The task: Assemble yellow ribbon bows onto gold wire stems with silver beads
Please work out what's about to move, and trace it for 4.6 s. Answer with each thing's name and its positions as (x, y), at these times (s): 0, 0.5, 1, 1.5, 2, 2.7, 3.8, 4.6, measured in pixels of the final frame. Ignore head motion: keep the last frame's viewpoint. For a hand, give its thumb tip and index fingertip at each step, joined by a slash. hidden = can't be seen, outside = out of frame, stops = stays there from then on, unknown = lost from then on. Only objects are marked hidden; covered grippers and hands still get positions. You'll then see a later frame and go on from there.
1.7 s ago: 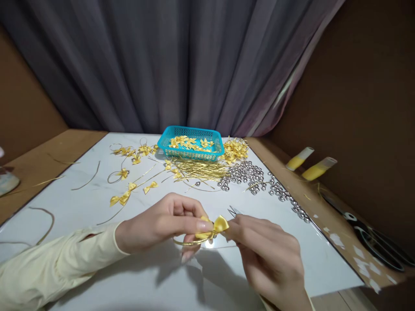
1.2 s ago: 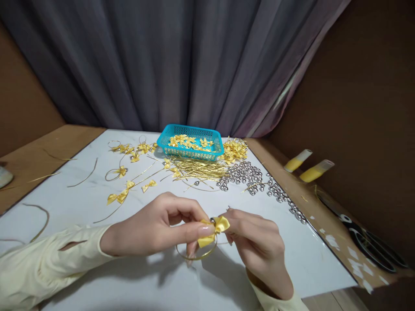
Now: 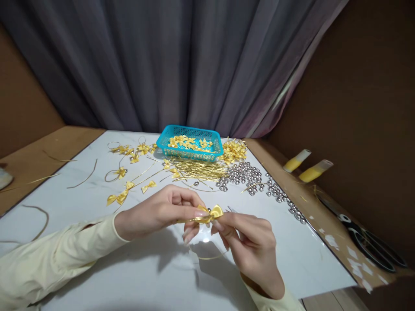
yellow ribbon bow with gold wire loop and silver bead: (210, 215) (209, 212) (199, 204) (199, 205) (199, 205) (198, 203) (198, 201) (197, 204)
small black thread snips: (233, 213) (242, 219) (251, 226) stops
left hand: (208, 213)/(205, 225) (208, 207)/(203, 217) (196, 205)/(191, 207) (194, 207)/(190, 206) (194, 208)/(191, 206) (193, 205)/(186, 202) (196, 202)/(188, 202) (195, 203)/(191, 208)
right hand: (222, 223)/(213, 232) (219, 218)/(210, 228) (202, 210)/(203, 221) (203, 211)/(204, 222) (203, 211)/(204, 221) (205, 211)/(206, 221) stops

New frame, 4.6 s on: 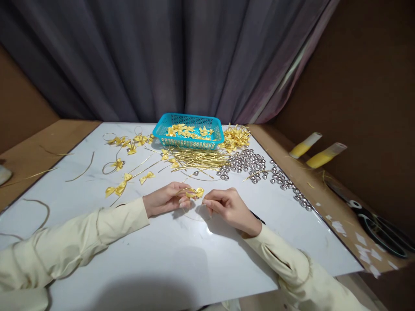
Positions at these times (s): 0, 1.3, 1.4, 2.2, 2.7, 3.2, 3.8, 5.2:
left hand: (194, 193)/(190, 197) (191, 192)/(182, 194) (192, 192)/(183, 193) (193, 193)/(183, 193) (194, 191)/(194, 196) (192, 191)/(194, 195) (195, 190)/(187, 194) (194, 192)/(187, 193)

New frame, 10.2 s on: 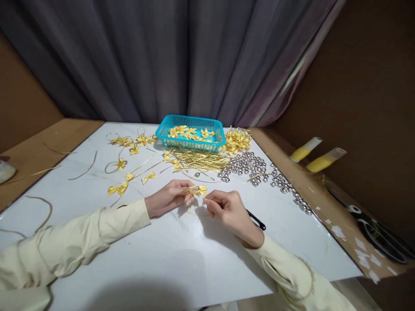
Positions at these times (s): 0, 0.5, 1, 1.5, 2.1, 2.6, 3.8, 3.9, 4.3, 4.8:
left hand: (196, 188)/(196, 194) (197, 188)/(195, 195) (198, 188)/(196, 194) (196, 189)/(194, 192) (187, 195)/(182, 191) (189, 191)/(184, 191) (193, 189)/(186, 191) (193, 190)/(187, 192) (193, 190)/(187, 192) (192, 193)/(190, 193)
right hand: (205, 199)/(207, 213) (208, 200)/(206, 211) (206, 199)/(205, 212) (208, 208)/(204, 213) (204, 203)/(206, 217) (201, 200)/(206, 215) (205, 208)/(200, 216) (206, 206)/(201, 215) stops

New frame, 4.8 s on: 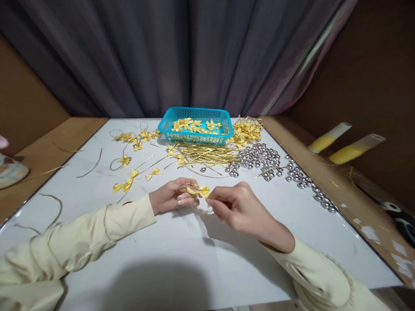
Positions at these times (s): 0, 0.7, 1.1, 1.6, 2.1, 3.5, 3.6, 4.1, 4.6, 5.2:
yellow ribbon bow with gold wire loop and silver bead: (199, 192) (196, 196) stops
left hand: (196, 190)/(195, 191) (193, 194)/(191, 195) stops
right hand: (212, 201)/(216, 217) (211, 200)/(211, 215) (222, 206)/(213, 216) (221, 206)/(210, 215) (217, 205)/(206, 214) (224, 213)/(217, 218) (223, 214)/(219, 220) (219, 206)/(212, 217) (218, 206)/(210, 216) (220, 212)/(215, 220)

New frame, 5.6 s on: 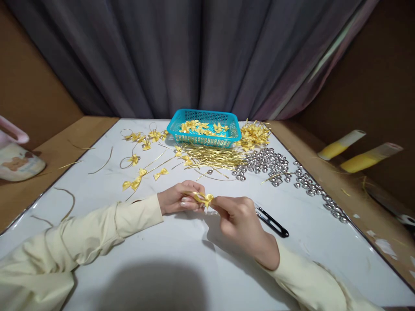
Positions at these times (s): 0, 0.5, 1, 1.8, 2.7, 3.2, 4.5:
yellow ribbon bow with gold wire loop and silver bead: (205, 200) (206, 190) (211, 190) (213, 179) (215, 183) (211, 204) (217, 184)
left hand: (202, 198)/(201, 201) (207, 185)/(199, 192) (209, 191)/(206, 199) (214, 178)/(216, 184) (215, 182)/(215, 191) (217, 201)/(211, 210) (214, 184)/(213, 197)
right hand: (226, 215)/(219, 222) (214, 201)/(216, 216) (217, 197)/(213, 203) (225, 186)/(220, 188) (233, 183)/(233, 172) (211, 202)/(220, 211) (228, 184)/(221, 193)

